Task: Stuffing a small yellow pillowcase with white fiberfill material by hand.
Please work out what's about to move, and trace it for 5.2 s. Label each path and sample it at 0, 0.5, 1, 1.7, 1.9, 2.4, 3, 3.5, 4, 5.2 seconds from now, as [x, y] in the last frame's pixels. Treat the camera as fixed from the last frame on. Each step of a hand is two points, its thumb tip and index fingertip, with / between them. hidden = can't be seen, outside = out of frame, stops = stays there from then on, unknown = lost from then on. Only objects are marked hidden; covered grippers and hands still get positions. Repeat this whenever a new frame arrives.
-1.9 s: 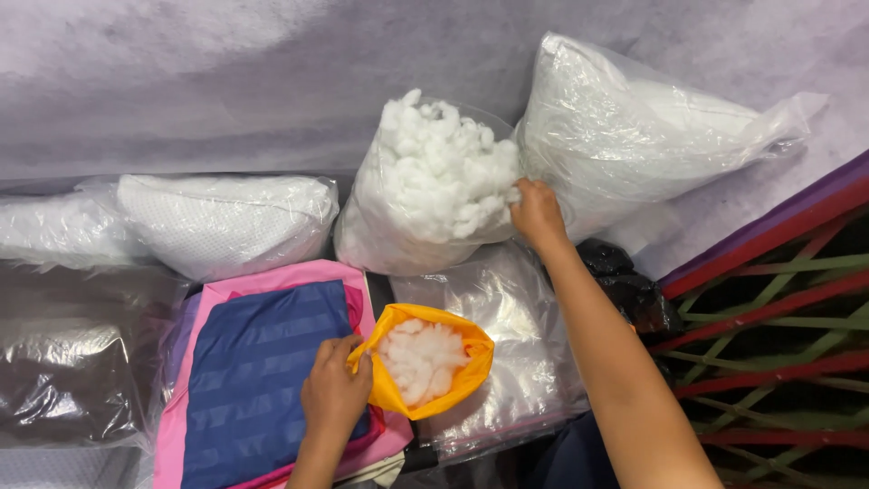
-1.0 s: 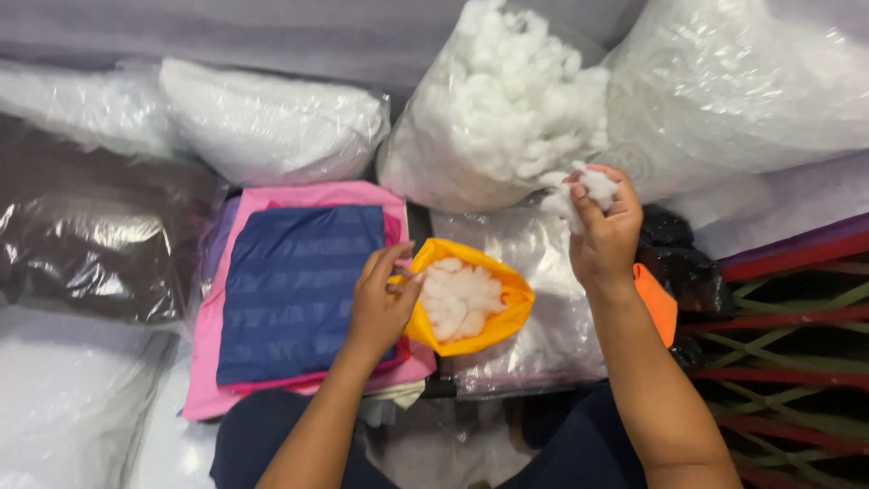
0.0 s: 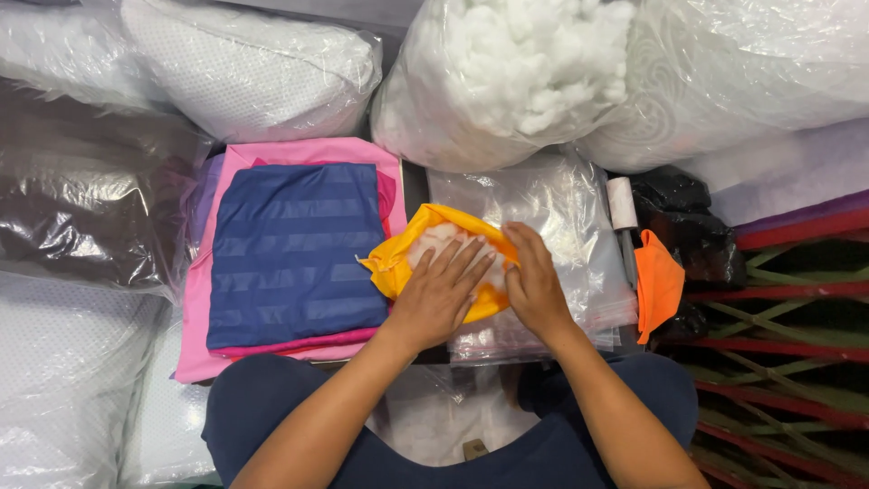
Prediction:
small yellow pillowcase: [445, 262] [437, 262] [443, 271] [455, 276] [449, 269] [448, 271] [446, 278] [441, 285] [446, 285] [442, 267]
left hand: [474, 296]/[492, 254] [481, 295]/[478, 262] [478, 301]/[468, 274] [398, 261]/[400, 248] [388, 261]/[391, 249] [381, 261]/[384, 254] [381, 257]/[378, 249] [381, 252]/[381, 251] [396, 255]/[394, 263] [375, 250]/[389, 249]
right hand: [513, 266]/[502, 230] [499, 270]/[494, 269] [517, 257]/[510, 260] [417, 298]/[406, 276] [424, 283]/[409, 269] [427, 293]/[418, 268] [521, 237]/[512, 244] [485, 260]/[486, 252] [496, 257]/[494, 248] [509, 275]/[503, 260]

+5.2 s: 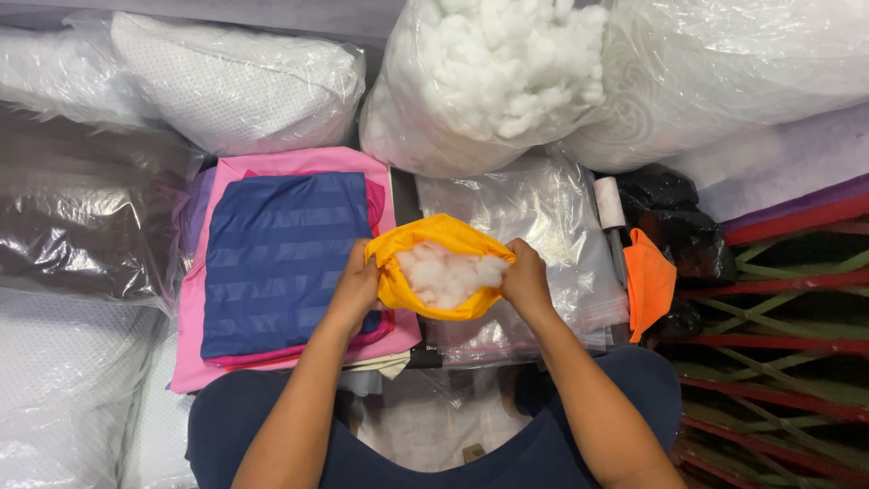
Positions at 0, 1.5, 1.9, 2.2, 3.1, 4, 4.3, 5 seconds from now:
left hand: [372, 253]/[386, 251] [366, 244]/[364, 239] [384, 258]/[384, 252] [415, 271]/[403, 241] [455, 289]/[450, 258] [413, 273]/[385, 235] [398, 277]/[387, 256] [369, 260]/[362, 251]
right hand: [507, 274]/[501, 260] [499, 242]/[499, 237] [485, 253]/[487, 251] [496, 240]/[497, 240] [515, 245]/[508, 239] [511, 263]/[509, 249] [421, 293]/[410, 276] [492, 263]/[512, 242]

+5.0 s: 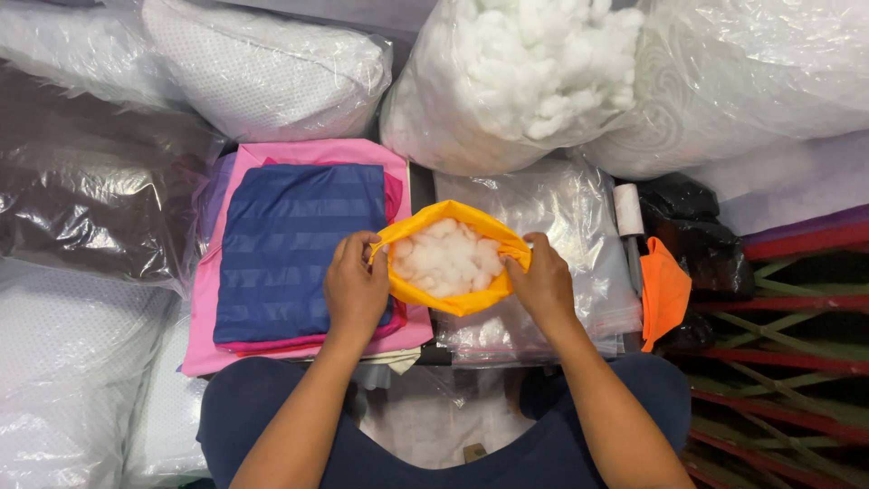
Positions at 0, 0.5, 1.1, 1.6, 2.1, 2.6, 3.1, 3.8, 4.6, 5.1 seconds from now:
small yellow pillowcase: [452, 257] [455, 252] [460, 239] [471, 246] [483, 256] [477, 251] [477, 258] [452, 265] [430, 257] [413, 244]
tuft of white fiberfill: hidden hidden hidden [578, 57] [663, 33] [510, 232] [473, 231] hidden hidden hidden
left hand: [384, 252]/[377, 243] [441, 303]/[469, 256] [467, 306]/[477, 272] [474, 295]/[480, 272] [453, 263]/[464, 239] [432, 247]/[423, 209] [436, 257]/[434, 233] outside/[680, 452] outside/[691, 475] outside
right hand: [506, 260]/[527, 240] [505, 259]/[505, 250] [514, 243]/[518, 229] [561, 68]/[572, 56] [691, 31]/[687, 26] [502, 236]/[522, 224] [462, 257]/[458, 238] [488, 255]/[484, 241] [511, 228]/[506, 221] [591, 73]/[664, 11]

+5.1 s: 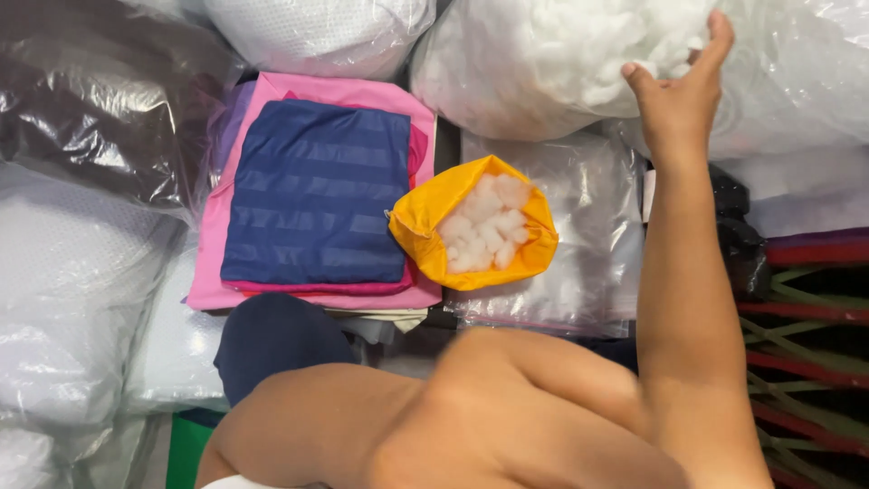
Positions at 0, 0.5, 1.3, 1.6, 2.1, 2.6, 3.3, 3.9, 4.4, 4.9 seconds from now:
small yellow pillowcase: [475, 224] [489, 237] [491, 245] [489, 244] [483, 243] [467, 249] [480, 243] [477, 229] stops
tuft of white fiberfill: hidden [684, 69] [579, 175] [489, 213] hidden hidden hidden hidden hidden hidden
left hand: outside [458, 243]/[450, 214] [439, 234]/[441, 223] [437, 226]/[436, 222] [430, 236]/[433, 203] [477, 259]/[502, 224] [486, 280]/[501, 237] [448, 261]/[440, 255] [412, 238]/[400, 221] [410, 225]/[407, 220]
right hand: [633, 72]/[719, 14] [680, 55]/[687, 50] [596, 175]/[584, 171] [462, 247]/[476, 215] [485, 259]/[486, 238] [529, 238]/[523, 221] [535, 251]/[545, 216] [531, 244]/[525, 221] [455, 267]/[438, 238] [467, 255]/[462, 227]

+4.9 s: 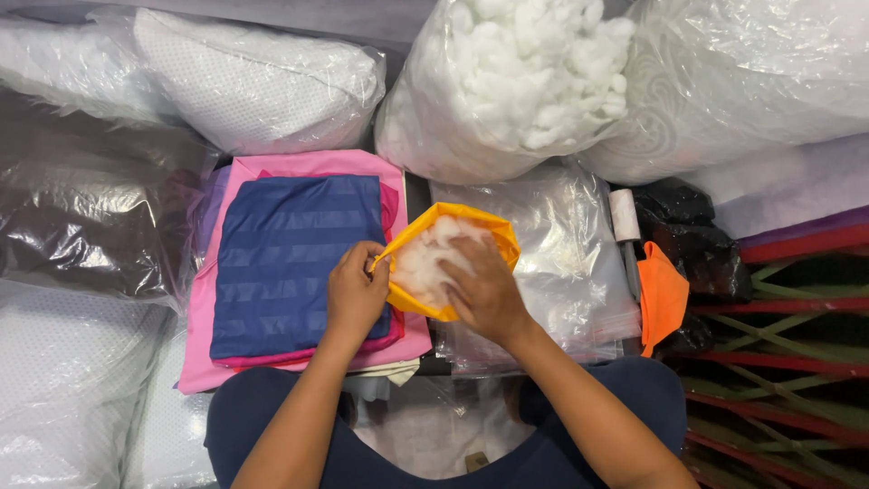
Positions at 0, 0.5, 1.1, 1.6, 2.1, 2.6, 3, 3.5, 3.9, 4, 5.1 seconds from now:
small yellow pillowcase: [448, 261] [454, 265] [451, 267] [459, 276] [471, 265] [458, 270] [462, 275] [459, 273] [464, 275] [466, 276] [471, 276]
tuft of white fiberfill: hidden hidden hidden [569, 76] [593, 120] [487, 254] hidden hidden hidden hidden hidden
left hand: [385, 261]/[383, 255] [450, 290]/[445, 252] [477, 323]/[479, 290] [465, 293]/[471, 282] [427, 253]/[427, 238] [402, 265]/[405, 242] [397, 265]/[397, 253] [400, 262]/[397, 253] [415, 262]/[404, 245] [416, 261]/[406, 242] [421, 243]/[402, 200]
right hand: [443, 284]/[435, 258] [513, 261]/[506, 259] [535, 203]/[561, 162] [553, 93]/[556, 70] [597, 119]/[614, 90] [478, 267]/[481, 241] [482, 275]/[473, 256] [473, 279]/[456, 250] [490, 187]/[489, 156] [490, 115]/[499, 72] [584, 4]/outside

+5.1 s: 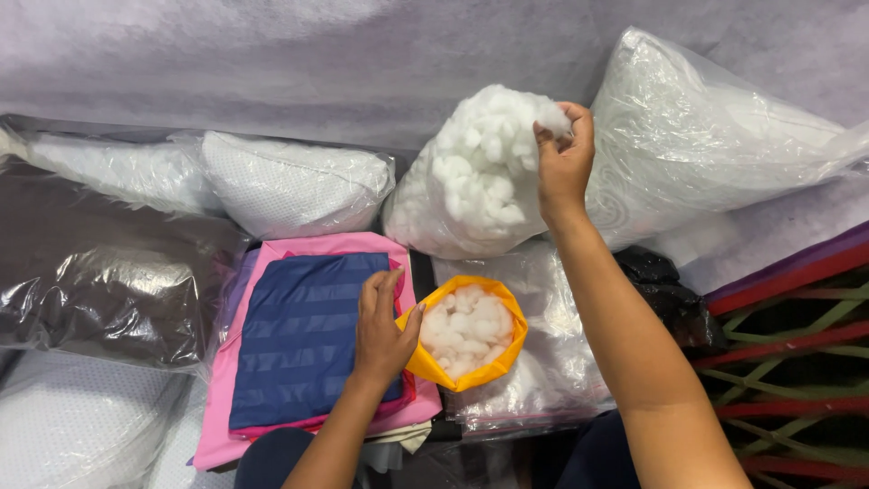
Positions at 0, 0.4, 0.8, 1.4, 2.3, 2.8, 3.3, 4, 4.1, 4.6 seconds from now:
small yellow pillowcase: [464, 333] [464, 333] [464, 333] [464, 333] [456, 324] [445, 327] [458, 327] stops
clear plastic bag of fiberfill: [478, 174] [491, 176] [498, 186] [491, 173] [491, 173] [491, 173] [491, 173] [491, 173] [494, 172] [490, 194]
tuft of white fiberfill: [550, 120] [521, 141] [584, 130] [583, 231] [491, 312] [478, 295] hidden hidden hidden hidden
left hand: [420, 304]/[403, 267] [496, 201]/[495, 117] [496, 183]/[507, 149] [503, 198]/[526, 128] [434, 328]/[440, 327] [443, 314]/[453, 299] [408, 317]/[408, 312] [430, 219]/[406, 177] [442, 206]/[428, 167] [442, 195]/[447, 183]
right hand: [535, 121]/[551, 109] [505, 158]/[519, 134] [568, 145]/[573, 145] [573, 242]/[596, 239] [483, 316]/[492, 305] [489, 316]/[480, 282] [426, 339]/[421, 310] [426, 213]/[440, 140] [441, 199]/[443, 120] [446, 214]/[449, 177]

